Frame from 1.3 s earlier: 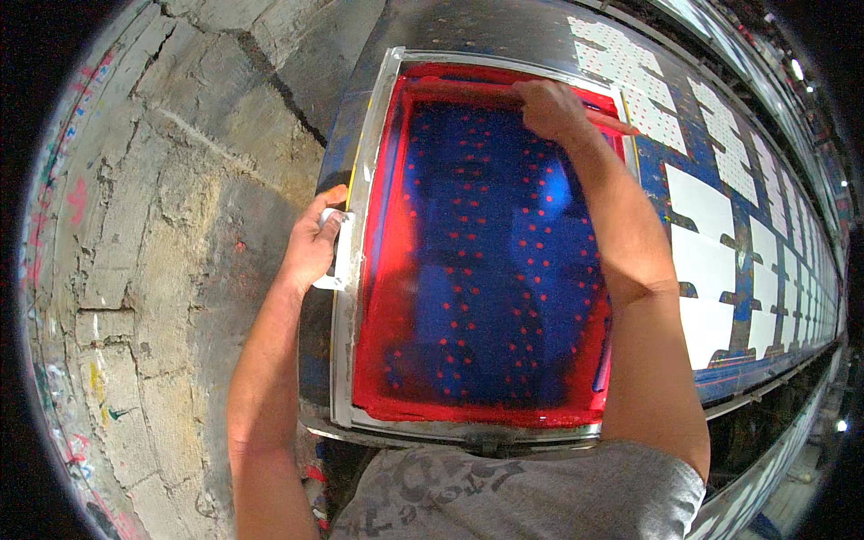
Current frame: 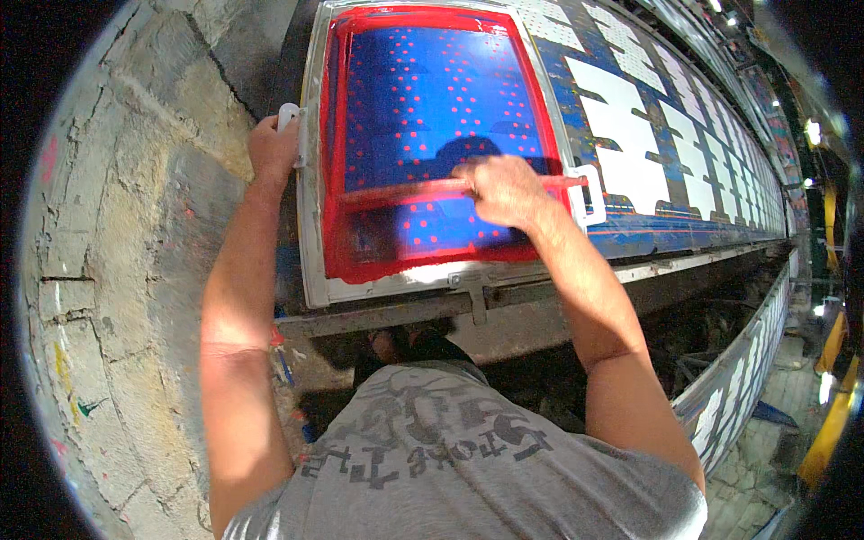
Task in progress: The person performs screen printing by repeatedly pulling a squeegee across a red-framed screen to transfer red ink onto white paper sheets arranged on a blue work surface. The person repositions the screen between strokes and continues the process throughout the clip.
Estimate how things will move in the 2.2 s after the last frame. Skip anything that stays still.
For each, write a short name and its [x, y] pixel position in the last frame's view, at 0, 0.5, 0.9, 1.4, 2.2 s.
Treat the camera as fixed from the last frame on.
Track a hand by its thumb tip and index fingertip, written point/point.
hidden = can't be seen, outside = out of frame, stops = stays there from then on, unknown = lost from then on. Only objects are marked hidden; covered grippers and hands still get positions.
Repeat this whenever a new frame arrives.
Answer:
red-bordered printing screen with blue mesh: [435, 135] [437, 135] [418, 133] [451, 130] [567, 121]
red squeegee: [462, 189] [464, 266] [484, 264] [476, 263] [609, 233]
left hand: [294, 120]/[282, 121] [285, 135]/[276, 139] [270, 139]/[261, 147] [268, 147]/[268, 156] [377, 107]/[374, 108]
right hand: [477, 194]/[465, 181] [454, 293]/[456, 253] [526, 249]/[532, 217] [573, 200]/[571, 183] [652, 184]/[649, 172]

